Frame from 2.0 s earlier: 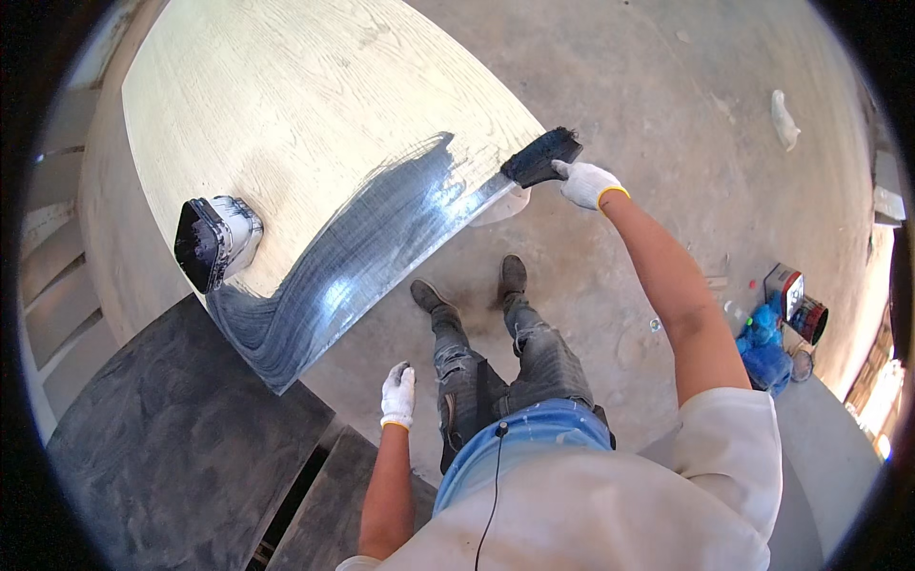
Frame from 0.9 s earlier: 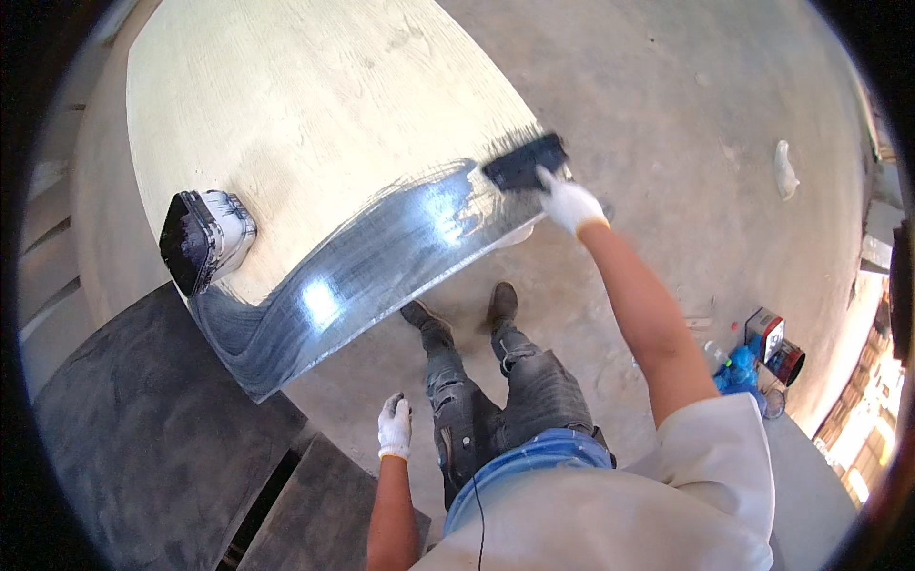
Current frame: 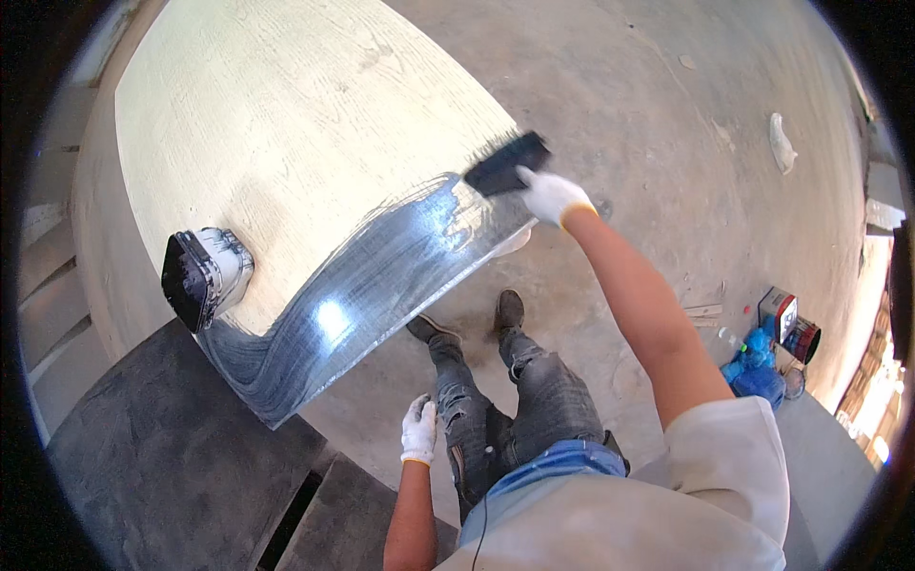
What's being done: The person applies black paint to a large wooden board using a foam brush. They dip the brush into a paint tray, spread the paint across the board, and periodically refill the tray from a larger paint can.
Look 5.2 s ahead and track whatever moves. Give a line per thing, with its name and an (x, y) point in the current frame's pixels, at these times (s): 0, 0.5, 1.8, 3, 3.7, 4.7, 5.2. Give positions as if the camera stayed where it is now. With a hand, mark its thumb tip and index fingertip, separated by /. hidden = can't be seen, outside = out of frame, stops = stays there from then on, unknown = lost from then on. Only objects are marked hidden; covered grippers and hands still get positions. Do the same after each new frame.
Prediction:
wide black paint brush: (509, 166) (500, 159) (467, 245) (421, 144) (310, 382) (207, 315) (249, 370)
left hand: (431, 404)/(429, 396) (445, 394)/(443, 386) (457, 392)/(454, 383) (441, 390)/(441, 382) (383, 410)/(387, 399) (304, 453)/(308, 447) (274, 449)/(278, 444)
right hand: (528, 190)/(522, 172) (524, 186)/(515, 166) (501, 277)/(489, 253) (448, 173)/(446, 149) (329, 385)/(315, 376) (229, 338)/(223, 316) (259, 389)/(252, 367)

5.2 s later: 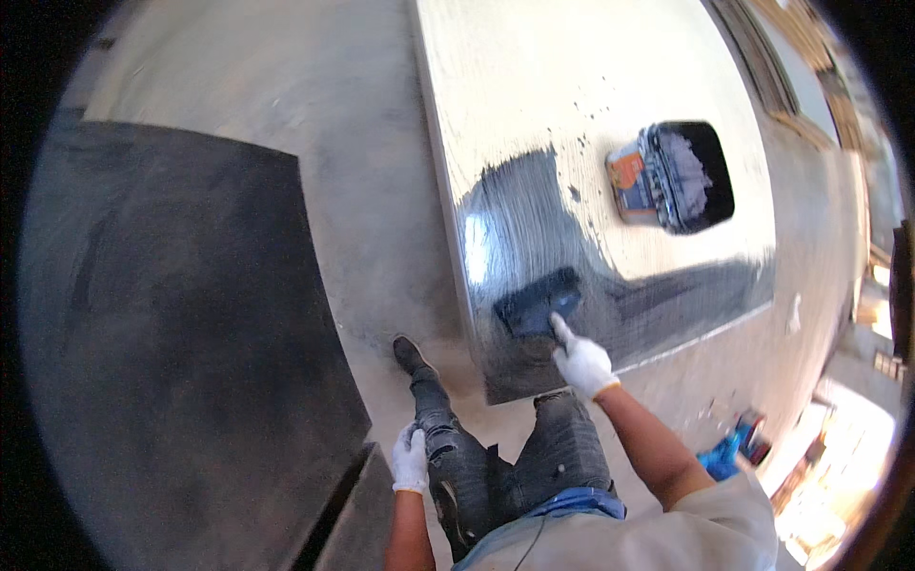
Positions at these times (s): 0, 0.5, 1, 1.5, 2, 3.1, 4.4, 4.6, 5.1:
wide black paint brush: (540, 305) (526, 237) (516, 168) (486, 163) (542, 283) (507, 399) (508, 512) (515, 551) outside
square plastic paint tub: (672, 177) (672, 177) (672, 177) (672, 177) (672, 177) (662, 177) (704, 232) (695, 381) (679, 481)
left hand: (418, 433)/(415, 424) (318, 399)/(322, 391) (332, 358)/(335, 349) (331, 267)/(336, 263) (341, 190)/(345, 191) (613, 157)/(624, 171) (646, 215)/(655, 223) (664, 354)/(672, 350) (658, 468)/(660, 467)
right hand: (557, 342)/(556, 306) (522, 276)/(538, 249) (516, 214)/(517, 188) (480, 196)/(483, 186) (525, 307)/(537, 290) (467, 406)/(495, 422) (477, 518)/(468, 516) (502, 548)/(496, 546) outside

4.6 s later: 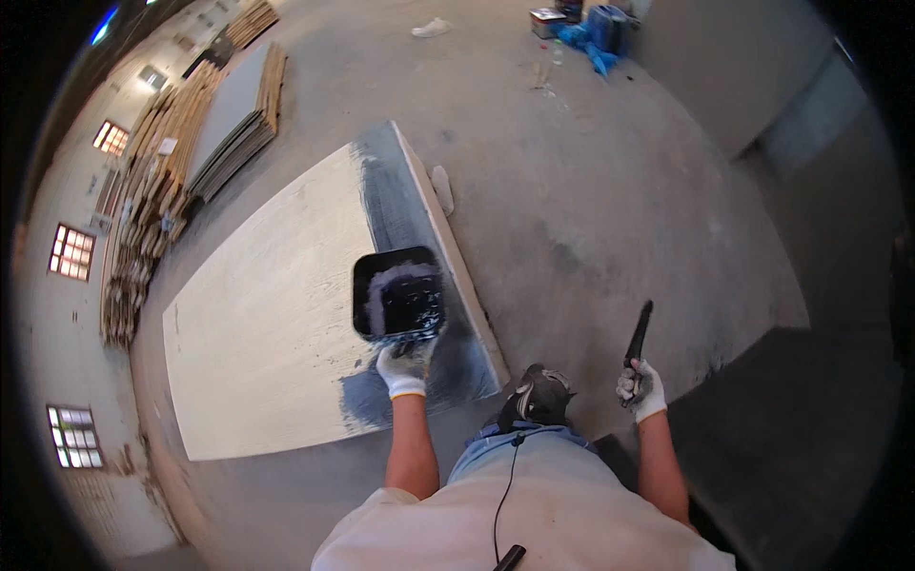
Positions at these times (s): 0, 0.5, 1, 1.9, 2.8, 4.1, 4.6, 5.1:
wide black paint brush: (638, 340) (729, 256) (706, 171) (614, 12) (632, 6) (605, 24) (598, 41) (585, 48)
square plastic paint tub: (397, 295) (542, 174) (555, 92) outside outside (593, 31) (593, 42) (587, 51)
large round paint can: (569, 9) (569, 9) (569, 9) (569, 9) (569, 9) outside outside (612, 42)
left hand: (385, 338)/(390, 317) (533, 211)/(536, 204) (550, 123)/(552, 119) (551, 13)/(556, 13) (583, 5)/(588, 8) outside/(571, 3) outside/(581, 0) (592, 39)/(594, 42)
right hand: (632, 356)/(628, 364) (724, 272)/(722, 278) (700, 180)/(703, 184) (601, 17)/(598, 18) (608, 4)/(612, 7) (592, 25)/(590, 29) (585, 39)/(584, 45) (574, 47)/(574, 54)

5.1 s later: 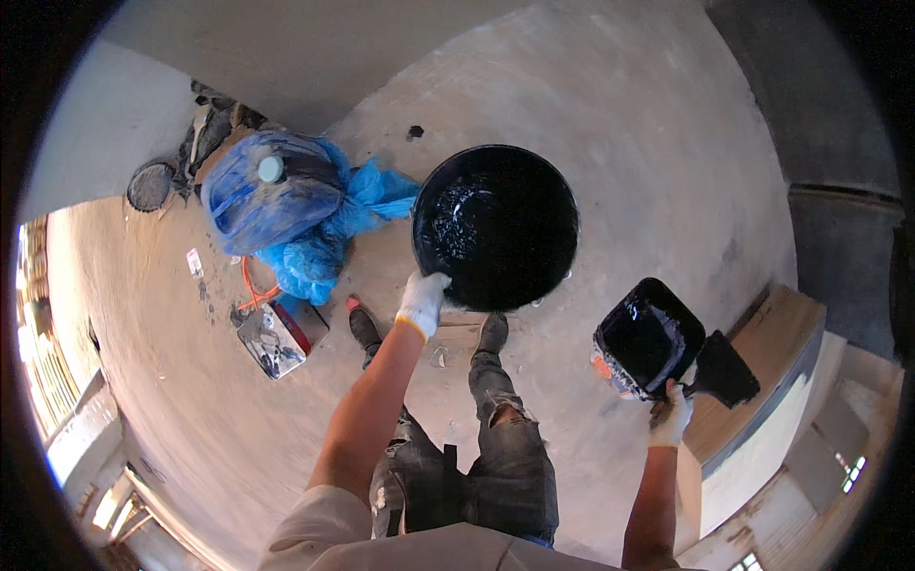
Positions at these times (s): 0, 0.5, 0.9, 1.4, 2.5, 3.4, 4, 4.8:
wide black paint brush: (722, 371) (696, 285) (634, 197) (521, 178) (678, 320) (642, 372) (615, 315) (601, 231)
square plastic paint tub: (648, 340) (593, 301) (557, 265) (586, 228) (619, 301) stops
left hand: (445, 279)/(448, 270) (454, 255)/(457, 254) (491, 323)/(504, 323) (452, 366)/(461, 366) (438, 353)/(444, 355) (401, 291)/(422, 295) (401, 256)/(416, 248) (425, 195)/(419, 195)
right hand: (673, 381)/(678, 372) (637, 335)/(648, 330) (594, 268)/(608, 267) (544, 235)/(571, 221) (639, 334)/(637, 331) (611, 355)/(608, 358) (571, 323)/(569, 317) (559, 239)/(550, 252)

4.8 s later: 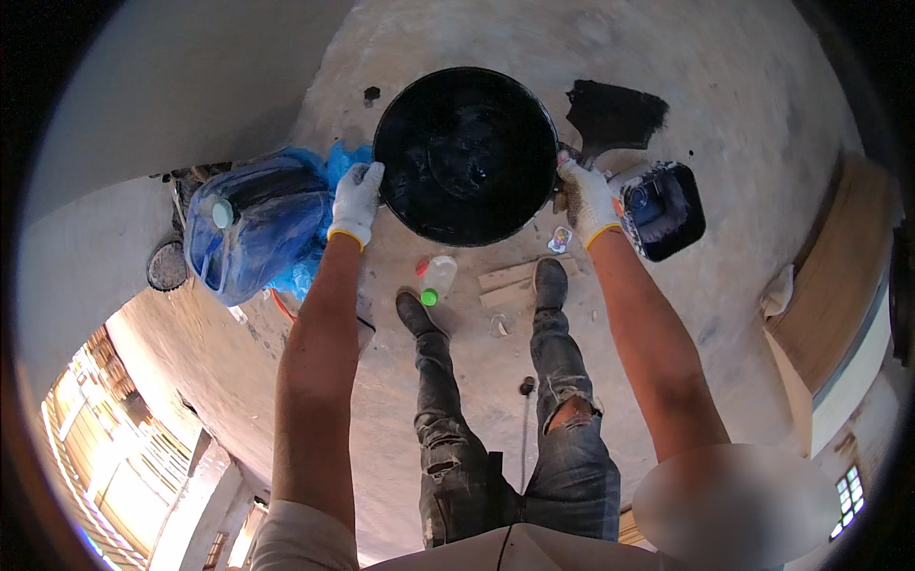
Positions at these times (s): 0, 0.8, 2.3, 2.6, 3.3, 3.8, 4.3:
wide black paint brush: (612, 121) (662, 84) (608, 130) (619, 109) (606, 121) stops
large round paint can: (466, 157) (494, 148) (452, 214) (462, 195) (461, 213) (466, 219) (469, 222)
left hand: (378, 167)/(378, 169) (407, 182)/(408, 183) (374, 249)/(378, 246) (386, 234)/(389, 228) (385, 255)/(390, 249) (398, 263)/(403, 262) (396, 264)/(398, 260)
right hand: (560, 151)/(557, 170) (610, 137)/(611, 134) (563, 184)/(566, 178) (581, 163)/(582, 161) (570, 179)/(577, 175) stops

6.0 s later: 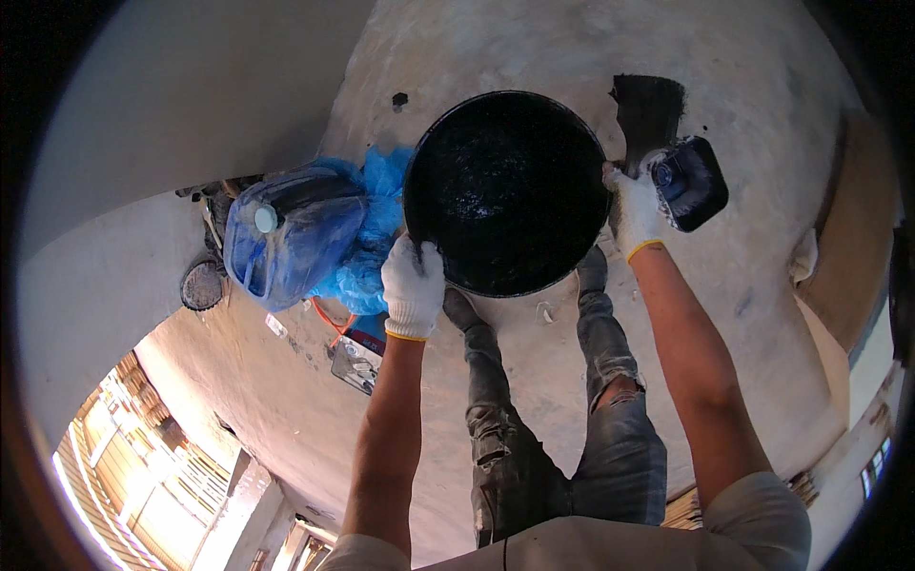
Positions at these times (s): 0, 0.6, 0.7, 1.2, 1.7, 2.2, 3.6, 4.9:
wide black paint brush: (646, 120) (662, 119) (682, 110) (660, 116) (638, 131) (642, 283) (654, 272) (663, 241)
large round paint can: (506, 193) (515, 194) (534, 180) (516, 190) (492, 192) (522, 198) (622, 196) (666, 166)
left hand: (429, 243)/(423, 237) (435, 237)/(432, 235) (447, 221)/(442, 228) (433, 226)/(426, 232) (402, 218)/(389, 226) (437, 196)/(411, 203) (615, 214)/(595, 199) (706, 216)/(681, 213)
right hand: (606, 164)/(612, 158) (621, 164)/(621, 157) (638, 160)/(638, 152) (620, 161)/(622, 157) (597, 171)/(589, 174) (591, 280)/(587, 267) (624, 259)/(618, 247) (648, 223)/(639, 210)

